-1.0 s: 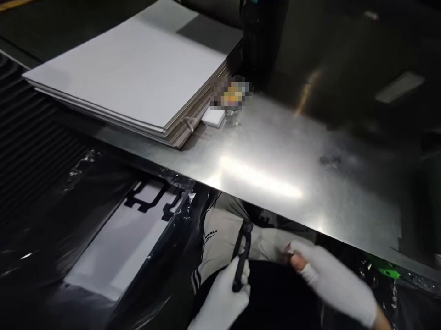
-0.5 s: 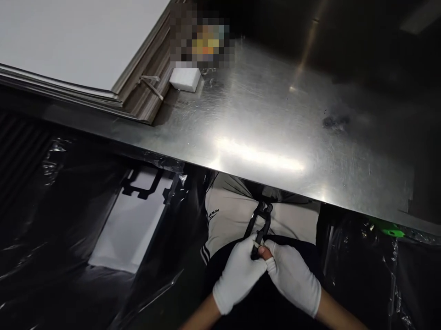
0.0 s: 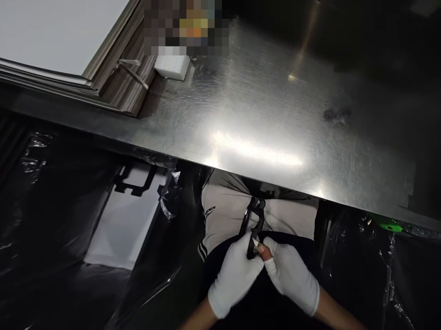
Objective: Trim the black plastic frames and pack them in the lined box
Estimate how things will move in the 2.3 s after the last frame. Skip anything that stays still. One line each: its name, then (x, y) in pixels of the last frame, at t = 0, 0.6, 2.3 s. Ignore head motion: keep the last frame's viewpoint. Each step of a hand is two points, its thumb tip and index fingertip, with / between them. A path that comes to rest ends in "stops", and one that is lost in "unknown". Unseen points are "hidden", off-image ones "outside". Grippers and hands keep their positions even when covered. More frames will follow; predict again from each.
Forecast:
black plastic frame: (253, 227) (243, 229) (254, 141)
utility knife: (258, 245) (263, 255) (362, 169)
left hand: (259, 254)/(257, 253) (258, 254)/(251, 253) (268, 117)/(263, 165)
right hand: (262, 246)/(268, 264) (263, 255)/(267, 267) (351, 176)/(345, 178)

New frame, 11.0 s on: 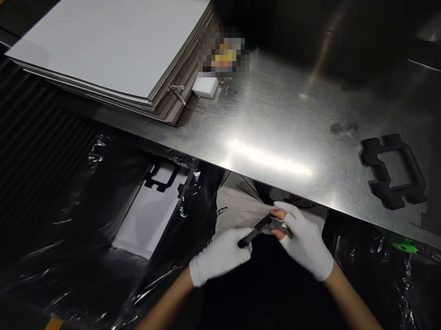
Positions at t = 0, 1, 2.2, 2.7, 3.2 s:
black plastic frame: (260, 229) (240, 224) (242, 230) (240, 230) (218, 203)
utility knife: (281, 226) (265, 239) (264, 249) (268, 242) (360, 198)
left hand: (251, 248)/(254, 248) (256, 247)/(256, 239) (260, 246)/(249, 250) (259, 240)/(248, 247) (206, 208)/(224, 239)
right hand: (276, 226)/(273, 219) (266, 241)/(271, 255) (263, 248)/(268, 258) (268, 241)/(269, 251) (349, 199)/(340, 203)

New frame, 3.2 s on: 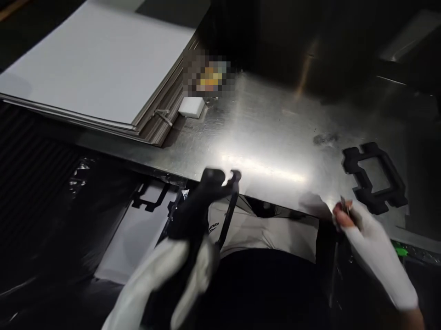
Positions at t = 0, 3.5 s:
black plastic frame: (201, 229) (205, 245)
utility knife: (345, 207) (303, 174)
white foam block: (192, 107) (201, 241)
left hand: (188, 237)/(208, 267) (205, 281)/(215, 254)
right hand: (334, 209)/(327, 213) (209, 247)/(194, 226)

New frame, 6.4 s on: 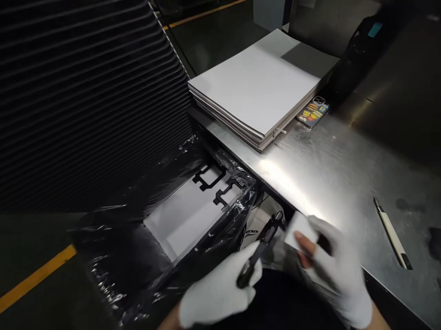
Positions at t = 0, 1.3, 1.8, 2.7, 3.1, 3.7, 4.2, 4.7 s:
black plastic frame: (260, 249) hidden hidden (200, 232) stops
black plastic frame: (435, 246) (435, 246) outside (292, 267) (292, 269) (291, 263) (297, 262) (300, 269)
utility knife: (393, 233) (393, 233) (393, 233) (313, 303) (282, 289) (282, 284) (313, 288) (306, 299)
white foam block: (301, 234) (290, 134) stops
right hand: (301, 250)/(295, 237) (320, 193)/(319, 178) outside (324, 305)/outside (285, 286)/(282, 301) (285, 280)/(279, 294) (317, 292)/(306, 298) (309, 299)/(306, 321)

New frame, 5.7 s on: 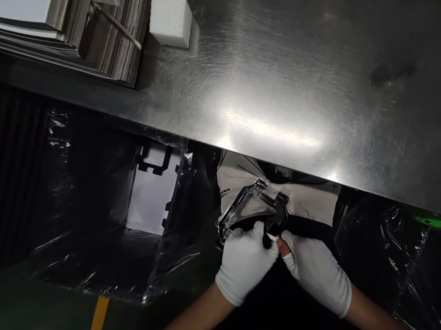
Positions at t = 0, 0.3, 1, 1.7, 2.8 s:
black plastic frame: (252, 213) (253, 213) (253, 215) (193, 237) (348, 112)
utility knife: (276, 239) (276, 237) (278, 239) (370, 225) (322, 136)
left hand: (268, 234)/(263, 237) (267, 232)/(261, 240) (271, 232)/(261, 240) (193, 237)/(216, 298) (346, 97)/(344, 137)
right hand: (279, 240)/(281, 249) (277, 239)/(279, 249) (281, 238)/(280, 245) (376, 219)/(358, 224) (333, 141)/(321, 139)

